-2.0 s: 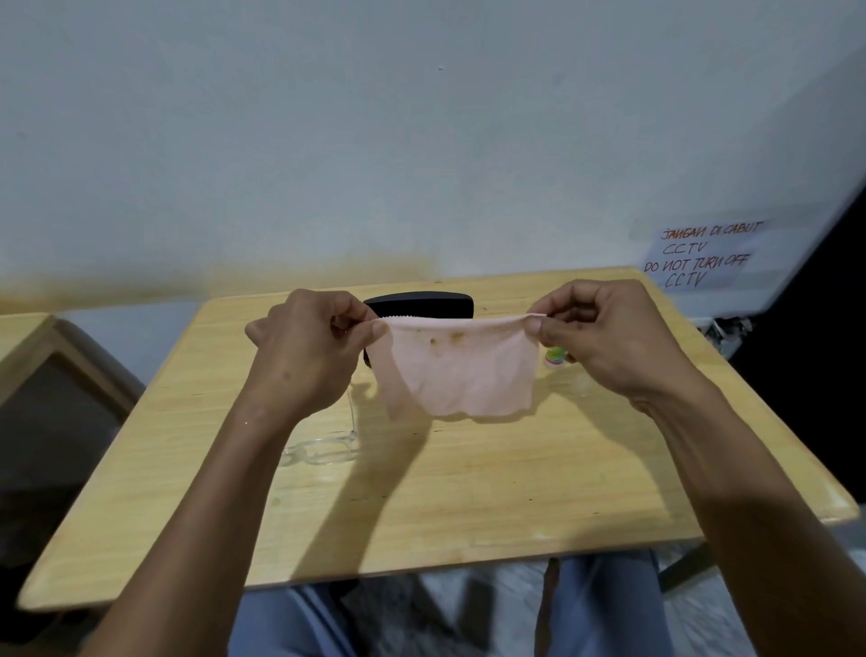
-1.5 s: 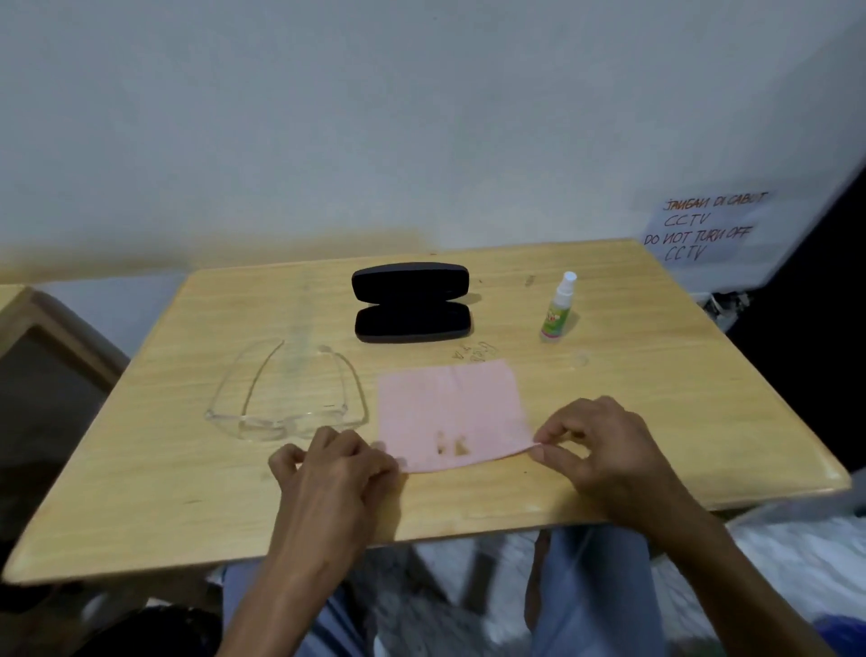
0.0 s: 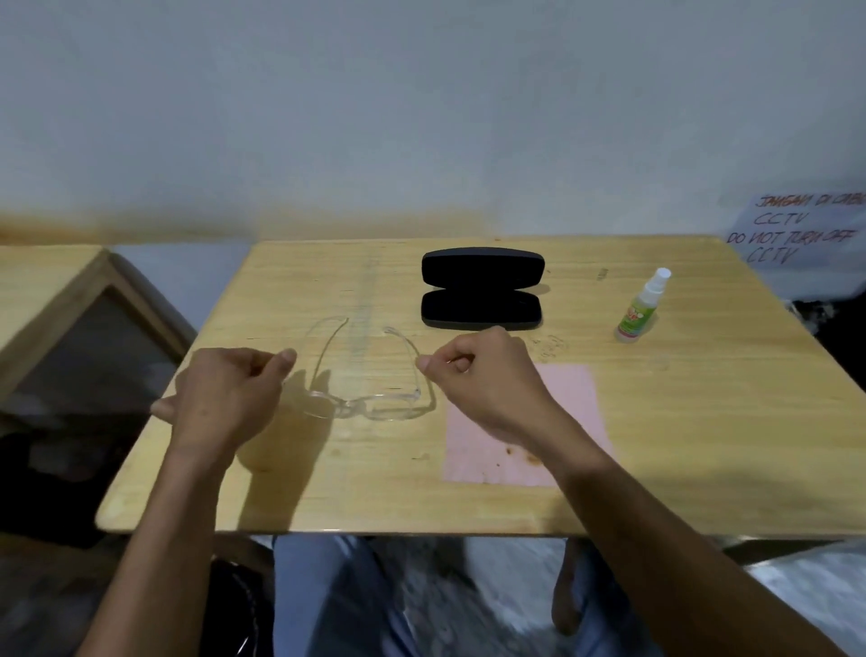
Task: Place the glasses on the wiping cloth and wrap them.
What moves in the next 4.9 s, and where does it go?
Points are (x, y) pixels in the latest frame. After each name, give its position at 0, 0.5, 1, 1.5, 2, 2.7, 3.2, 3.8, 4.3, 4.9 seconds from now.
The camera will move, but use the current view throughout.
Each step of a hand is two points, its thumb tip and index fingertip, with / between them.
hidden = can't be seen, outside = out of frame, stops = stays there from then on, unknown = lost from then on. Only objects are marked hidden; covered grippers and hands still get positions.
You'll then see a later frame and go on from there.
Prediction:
pink wiping cloth: (514, 436) (514, 436) (514, 436) (514, 436) (514, 436) (526, 424) (527, 442) (527, 444) (530, 425) (533, 418)
clear-framed glasses: (352, 400) (437, 406) (542, 417) (538, 416) (534, 422) (534, 422) (534, 422) (534, 422) (534, 422) (532, 412)
left hand: (285, 344)/(277, 358) (368, 373)/(365, 375) (481, 403)/(474, 397) (471, 404)/(467, 407) (442, 362)/(437, 357) (464, 362)/(459, 373) (453, 408)/(453, 418) (479, 470)/(468, 470) (471, 423)/(471, 422) (465, 408)/(474, 411)
right hand: (419, 354)/(432, 373) (490, 374)/(496, 374) (591, 422)/(602, 413) (590, 422)/(600, 410) (606, 374)/(601, 367) (594, 374)/(595, 385) (603, 426)/(603, 430) (601, 486)/(601, 476) (605, 433)/(609, 439) (597, 415)/(586, 419)

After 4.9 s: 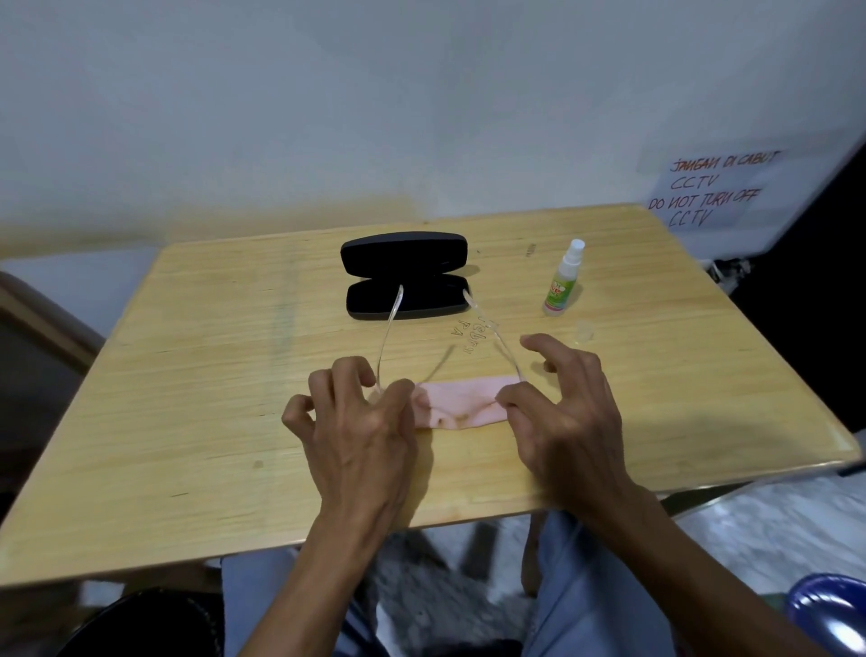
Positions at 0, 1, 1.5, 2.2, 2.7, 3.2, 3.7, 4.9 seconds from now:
left hand: (392, 401)/(400, 403) (389, 412)/(363, 404) (402, 403)/(388, 396) (408, 410)/(400, 401) (387, 406)/(399, 403) (404, 411)/(408, 408) (412, 390)/(380, 374) (408, 410)/(404, 394)
right hand: (522, 392)/(511, 398) (519, 399)/(538, 372) (504, 395)/(513, 376) (515, 402)/(516, 385) (524, 392)/(520, 391) (506, 406)/(506, 400) (506, 397)/(535, 352) (511, 401)/(512, 392)

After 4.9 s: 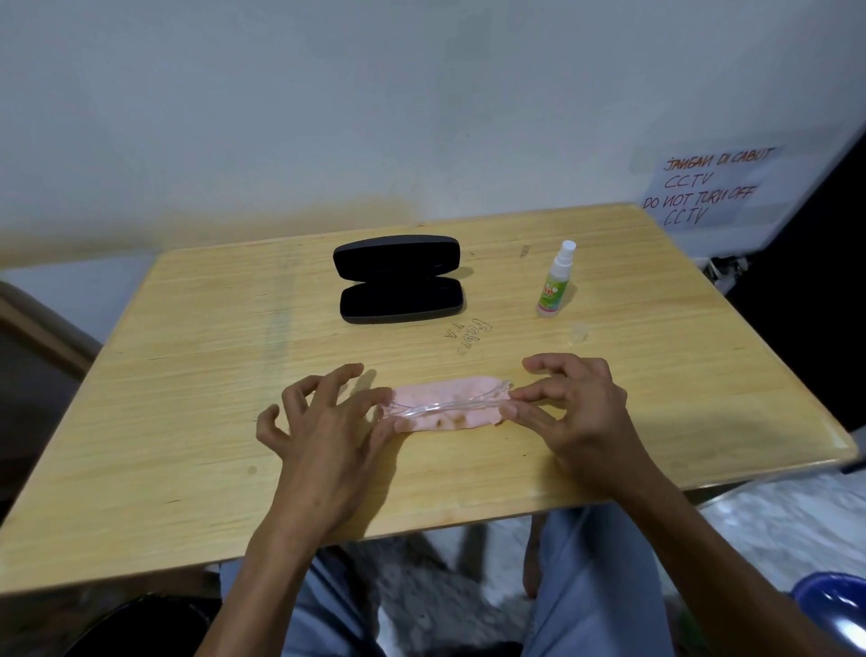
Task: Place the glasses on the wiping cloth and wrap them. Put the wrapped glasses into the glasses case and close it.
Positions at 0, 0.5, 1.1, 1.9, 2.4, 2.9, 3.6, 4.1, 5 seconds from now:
pink wiping cloth: (449, 404) (448, 398) (443, 396) (396, 286) (402, 296) stops
clear-framed glasses: (449, 404) (448, 398) (443, 401) (395, 286) (402, 296) stops
left hand: (400, 414)/(397, 397) (404, 416)/(404, 396) (398, 407)/(394, 400) (352, 288)/(350, 287) (368, 299)/(364, 297) (368, 294)/(351, 299) (340, 225)/(333, 243) (354, 244)/(348, 260) (351, 266)/(349, 274)
right hand: (504, 403)/(506, 394) (500, 394)/(493, 362) (498, 401)/(499, 396) (443, 286)/(449, 287) (443, 295)/(449, 291) (450, 290)/(453, 284) (449, 213)/(455, 231) (445, 235)/(448, 251) (449, 261)/(450, 261)

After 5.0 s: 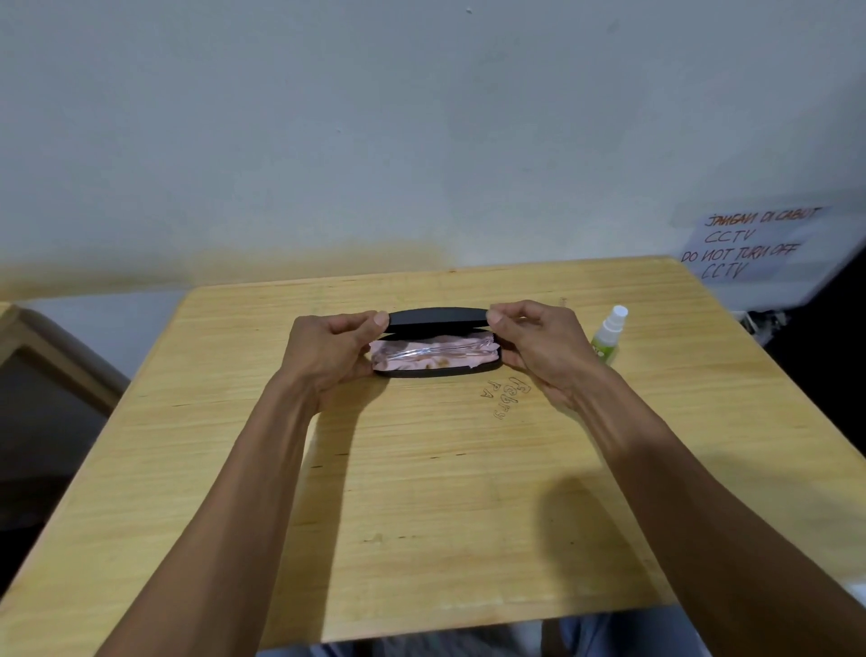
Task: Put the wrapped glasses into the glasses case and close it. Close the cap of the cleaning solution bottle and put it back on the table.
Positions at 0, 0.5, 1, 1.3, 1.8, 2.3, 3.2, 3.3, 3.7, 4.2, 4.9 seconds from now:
black glasses case: (436, 336) (436, 349) (437, 349) (434, 347) (406, 273) stops
small spray bottle with green label: (608, 336) (608, 336) (608, 336) (608, 336) (608, 336) (608, 336) (608, 336) (608, 336) (610, 338) (624, 389) (616, 409)
small clear bottle cap: (624, 401) (624, 401) (624, 401) (624, 401) (624, 401) (624, 401) (624, 401) (624, 401) (634, 398) (661, 348) (628, 370)
left hand: (387, 320)/(383, 326) (389, 340)/(381, 336) (410, 372)/(378, 333) (406, 366)/(374, 331) (384, 283)/(356, 263) (387, 284)/(364, 266) (617, 360)/(580, 324) (623, 359)/(587, 322) (629, 353)/(622, 330) (642, 405)/(626, 376) (625, 416)/(629, 394)
right hand: (488, 318)/(488, 316) (492, 339)/(485, 333) (474, 367)/(489, 325) (470, 363)/(487, 322) (435, 283)/(449, 253) (436, 287)/(448, 258) (638, 413)/(648, 388) (632, 407)/(637, 384) (630, 409)/(636, 391) (667, 363)/(674, 341) (637, 381)/(636, 357)

